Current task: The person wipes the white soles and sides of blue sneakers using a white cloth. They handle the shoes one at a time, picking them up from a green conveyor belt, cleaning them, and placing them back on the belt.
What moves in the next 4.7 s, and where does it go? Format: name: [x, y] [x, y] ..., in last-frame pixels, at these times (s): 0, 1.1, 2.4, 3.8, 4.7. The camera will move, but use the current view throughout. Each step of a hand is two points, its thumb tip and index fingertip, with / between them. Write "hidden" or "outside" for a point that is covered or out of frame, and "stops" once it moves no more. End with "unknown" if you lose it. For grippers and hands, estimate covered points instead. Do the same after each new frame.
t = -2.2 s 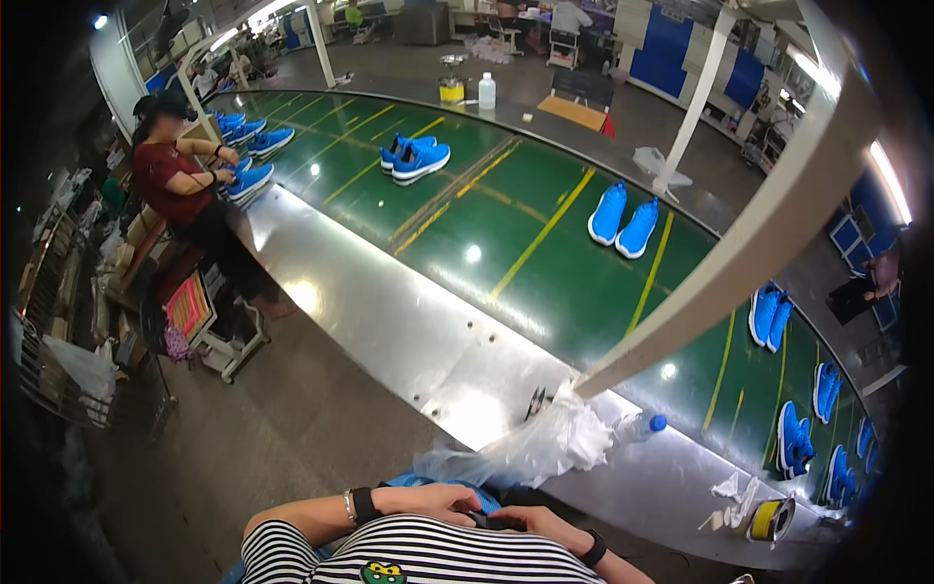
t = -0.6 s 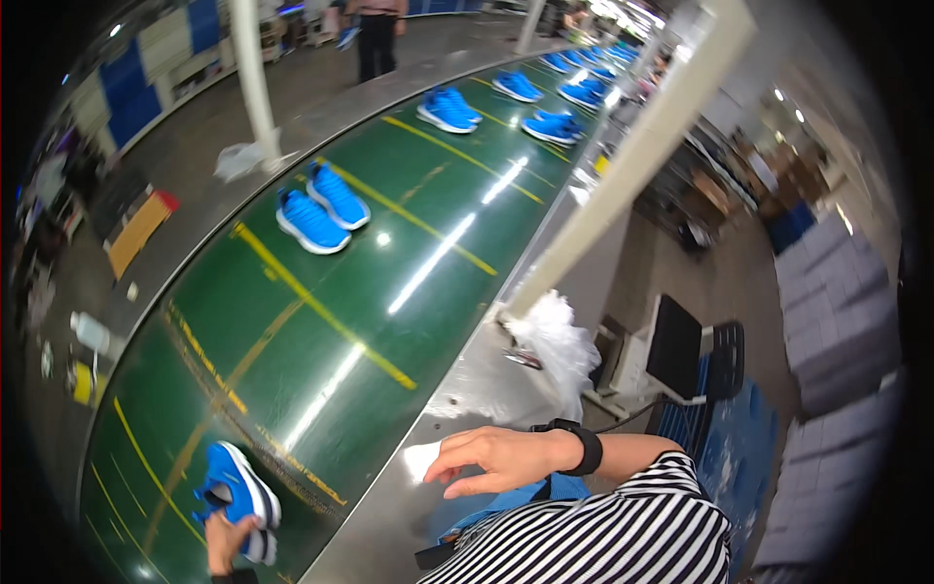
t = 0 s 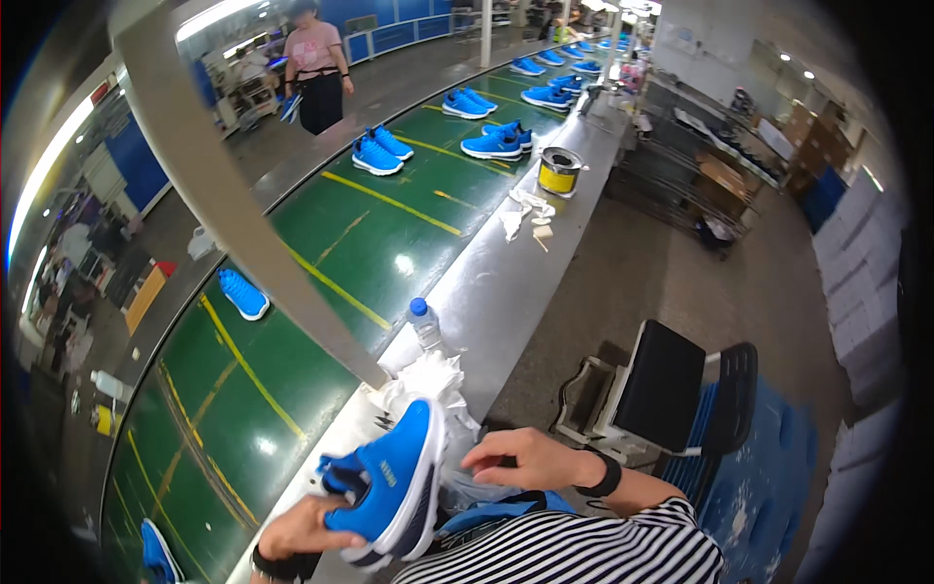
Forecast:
blue sneaker with white sole: [393, 477] [491, 265] [494, 271] [495, 269] [501, 262]
blue sneaker with white sole: [404, 536] [464, 251] [477, 276] [466, 282] [468, 285]
left hand: [363, 545]/[357, 519] [527, 312]/[508, 307] [510, 317]/[485, 328] [475, 318]/[469, 317] [473, 328]/[471, 323]
right hand: [481, 478]/[471, 464] [528, 276]/[520, 269] [533, 262]/[513, 252] [517, 274]/[504, 276] [520, 263]/[508, 267]

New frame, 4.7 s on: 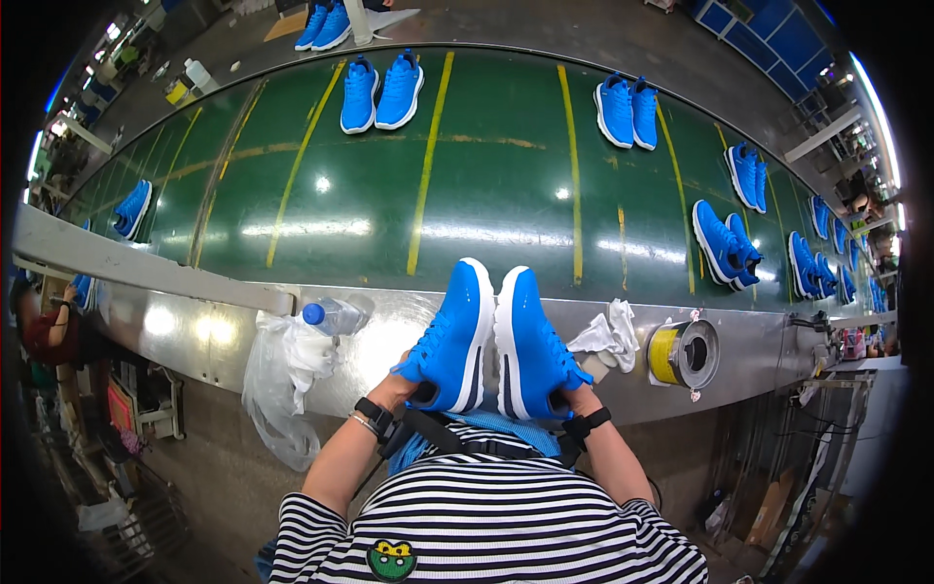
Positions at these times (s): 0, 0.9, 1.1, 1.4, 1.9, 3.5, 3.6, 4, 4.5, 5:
blue sneaker with white sole: [534, 347] [528, 361] [524, 363] [509, 345] [494, 358] [516, 339] [517, 338] [483, 347] [477, 357] [510, 372]
blue sneaker with white sole: [451, 339] [432, 354] [429, 356] [432, 346] [438, 359] [423, 329] [424, 328] [428, 338] [435, 342] [448, 332]
left hand: [431, 354]/[443, 347] [416, 374]/[420, 349] [412, 374]/[411, 341] [413, 386]/[408, 338] [422, 382]/[402, 337] [389, 309]/[417, 319] [389, 309]/[417, 317] [402, 325]/[421, 335] [418, 333]/[404, 300] [512, 349]/[488, 331]
right hand: [546, 368]/[539, 354] [542, 380]/[538, 354] [542, 381]/[541, 350] [525, 396]/[540, 346] [508, 390]/[533, 348] [554, 332]/[528, 331] [553, 332]/[526, 330] [518, 355]/[514, 347] [487, 386]/[503, 346] [573, 373]/[574, 361]

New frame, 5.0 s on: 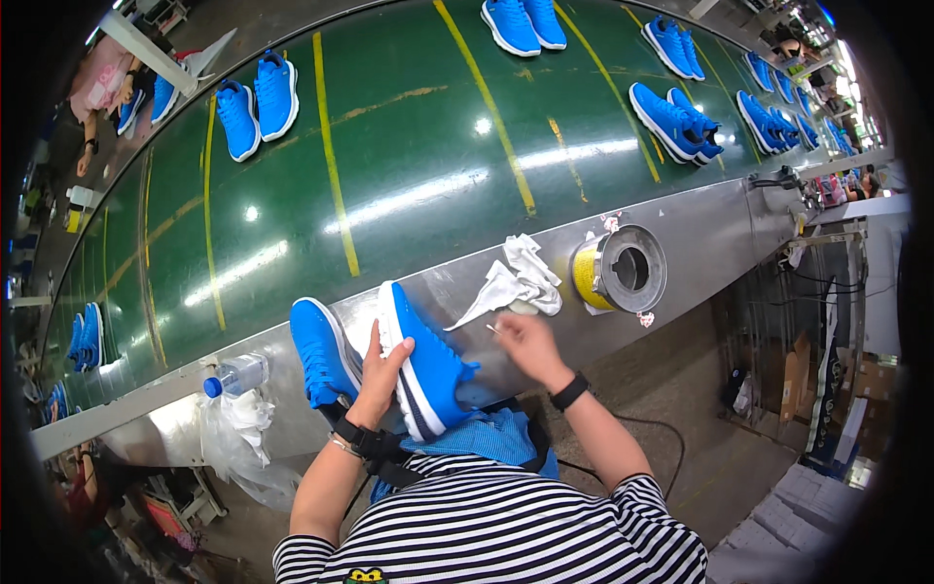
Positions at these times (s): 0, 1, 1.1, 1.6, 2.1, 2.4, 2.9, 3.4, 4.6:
blue sneaker with white sole: [420, 364] [418, 368] [418, 367] [412, 371] [426, 395] [435, 404] [441, 407] [442, 406] [395, 460]
long white cloth: [492, 292] [613, 320] [622, 320] [623, 312] [554, 300] [449, 331] [453, 325] [455, 326] [474, 376]
left hand: [409, 341]/[391, 323] [405, 349]/[383, 329] [406, 348]/[384, 326] [401, 350]/[386, 332] [416, 363]/[420, 358] [424, 368]/[428, 363] [433, 370]/[430, 357] [437, 373]/[428, 356] [409, 425]/[422, 425]
right hand: [498, 337]/[496, 321] [645, 274]/[644, 265] [639, 273]/[640, 267] [638, 266]/[638, 259] [564, 304]/[559, 294] [437, 336]/[435, 330] [437, 327]/[440, 324] [442, 326]/[446, 326] [480, 384]/[475, 376]

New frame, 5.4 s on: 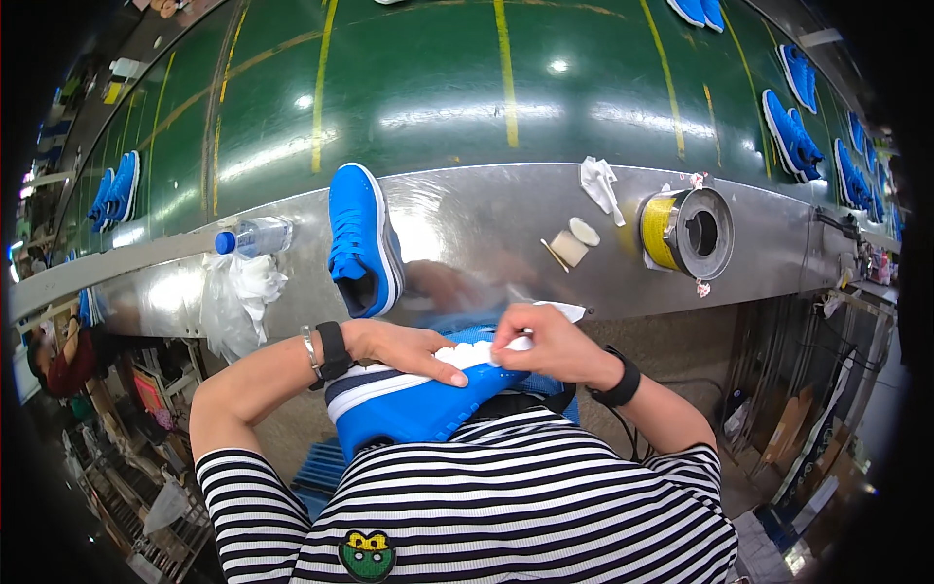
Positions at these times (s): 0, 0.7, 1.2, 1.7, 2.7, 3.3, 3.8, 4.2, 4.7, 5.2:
blue sneaker with white sole: [419, 394] [409, 403] [406, 406] [411, 395] hidden [414, 380] [408, 368] [454, 354] [505, 392] [496, 257]
long white cloth: [521, 342] [503, 350] [503, 354] [490, 351] [563, 254] [579, 174] [612, 275] [571, 380] hidden hidden
crumpled white cloth: [600, 187] [600, 187] [600, 187] [600, 187] [600, 187] [599, 177] [634, 251] [579, 379] hidden hidden
right hand: [501, 358]/[507, 351] [487, 372]/[489, 361] [484, 374]/[489, 364] [472, 372]/[471, 352] [588, 250]/[593, 227] [592, 187]/[605, 183] [627, 282]/[625, 259] [578, 379]/[580, 375] [636, 294]/[633, 293] [547, 321]/[561, 269]

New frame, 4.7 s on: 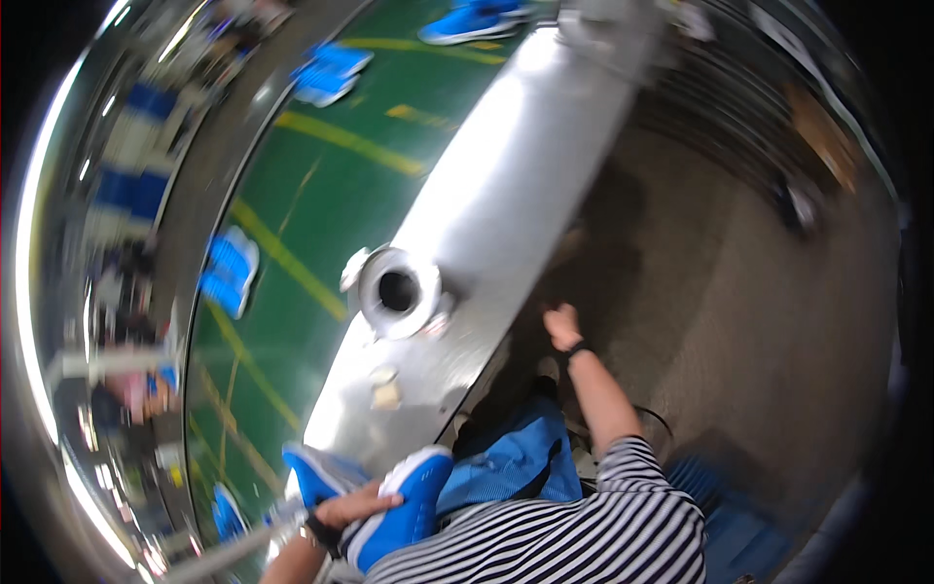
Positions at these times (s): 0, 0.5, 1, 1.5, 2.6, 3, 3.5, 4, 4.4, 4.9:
blue sneaker with white sole: [398, 507] [372, 425] [341, 434] [341, 434] [341, 434] [352, 436] [360, 434] [382, 451] [388, 458] [393, 457]
small white cloth piece: hidden hidden [319, 512] [287, 537] [337, 468] [455, 269] [456, 266] [422, 275] [340, 426] [343, 404]
left hand: [404, 498]/[415, 487] [352, 410]/[342, 405] [323, 517]/[320, 511] [285, 534]/[289, 532] [336, 469]/[340, 465] [340, 456]/[324, 453] [356, 442]/[345, 436] [357, 459]/[367, 449] [368, 461]/[366, 444] [377, 465]/[369, 448]
right hand: [545, 308]/[548, 306] [414, 440]/[397, 400] [384, 423]/[375, 395] [337, 444]/[332, 428] [341, 463]/[330, 459] [450, 265]/[450, 258] [459, 263]/[458, 260] [416, 262]/[416, 259] [340, 429]/[337, 424] [341, 409]/[342, 410]

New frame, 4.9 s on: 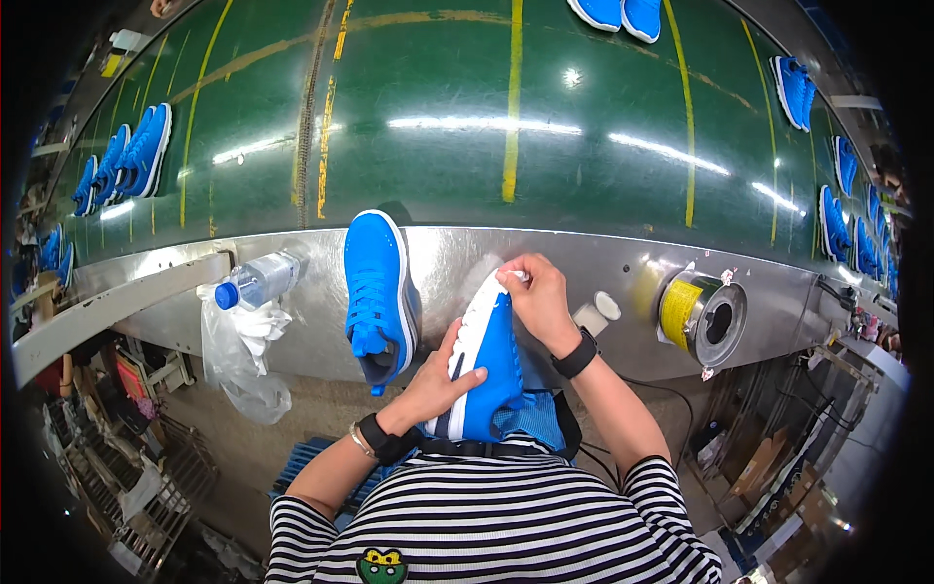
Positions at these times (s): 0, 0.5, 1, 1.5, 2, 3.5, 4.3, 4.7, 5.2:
blue sneaker with white sole: [483, 362] [481, 360] [485, 362] [472, 348] [476, 345] [484, 340] stops
small white cloth piece: [518, 276] [503, 313] [509, 290] [490, 341] [469, 357] [475, 318] [484, 319] [466, 370] [483, 354]
left hand: [484, 374]/[455, 322] [484, 377]/[456, 324] [485, 374]/[458, 326] [485, 388]/[457, 314] [448, 362]/[449, 332] [457, 352]/[456, 323] [454, 348]/[456, 319] stops
right hand: [506, 276]/[506, 278] [494, 311]/[501, 312] [501, 291]/[507, 291] [498, 340]/[499, 336] [472, 354]/[473, 352] [481, 317]/[490, 318] [486, 325]/[494, 330] [476, 379]/[481, 378] [494, 367]/[496, 357]

